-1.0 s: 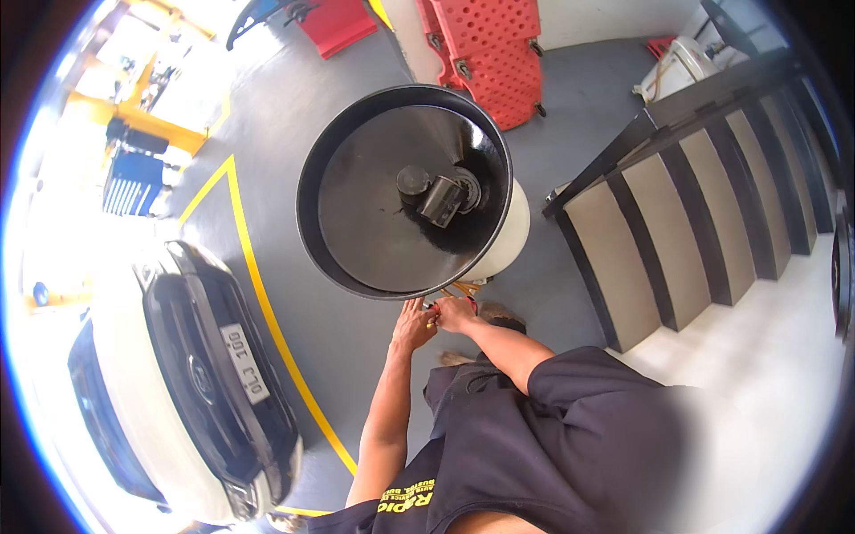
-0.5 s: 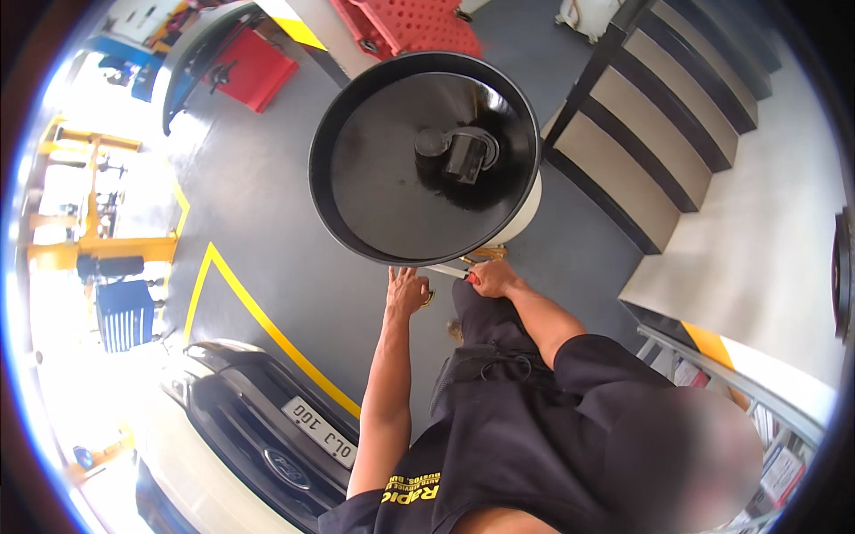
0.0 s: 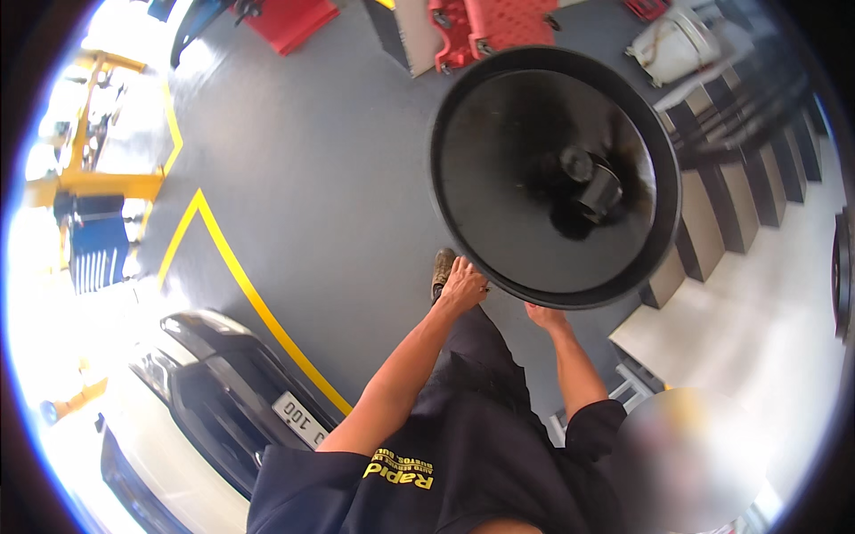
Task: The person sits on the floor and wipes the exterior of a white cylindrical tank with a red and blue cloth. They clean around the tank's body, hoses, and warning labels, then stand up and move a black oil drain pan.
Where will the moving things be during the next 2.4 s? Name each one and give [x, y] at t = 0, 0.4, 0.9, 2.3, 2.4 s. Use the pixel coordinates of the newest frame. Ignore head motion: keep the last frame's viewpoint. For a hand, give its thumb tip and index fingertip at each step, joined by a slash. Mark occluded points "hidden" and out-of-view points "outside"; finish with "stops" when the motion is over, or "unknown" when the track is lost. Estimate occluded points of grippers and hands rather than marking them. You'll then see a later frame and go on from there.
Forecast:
wheeled oil drainer with black pan and white tank: [554, 178] [575, 167] [570, 147] outside outside
red plastic mechanic's creeper: [512, 21] [512, 21] [512, 21] [558, 28] [562, 28]
red and blue cloth: [520, 292] [527, 267] [468, 221] outside outside
small yellow and black tag: [471, 295] [476, 263] [359, 92] outside outside
left hand: [481, 292]/[483, 279] [474, 263]/[477, 259] [355, 88]/[357, 85] outside outside
right hand: [524, 297]/[526, 282] [527, 268]/[530, 260] [472, 219]/[479, 214] outside outside

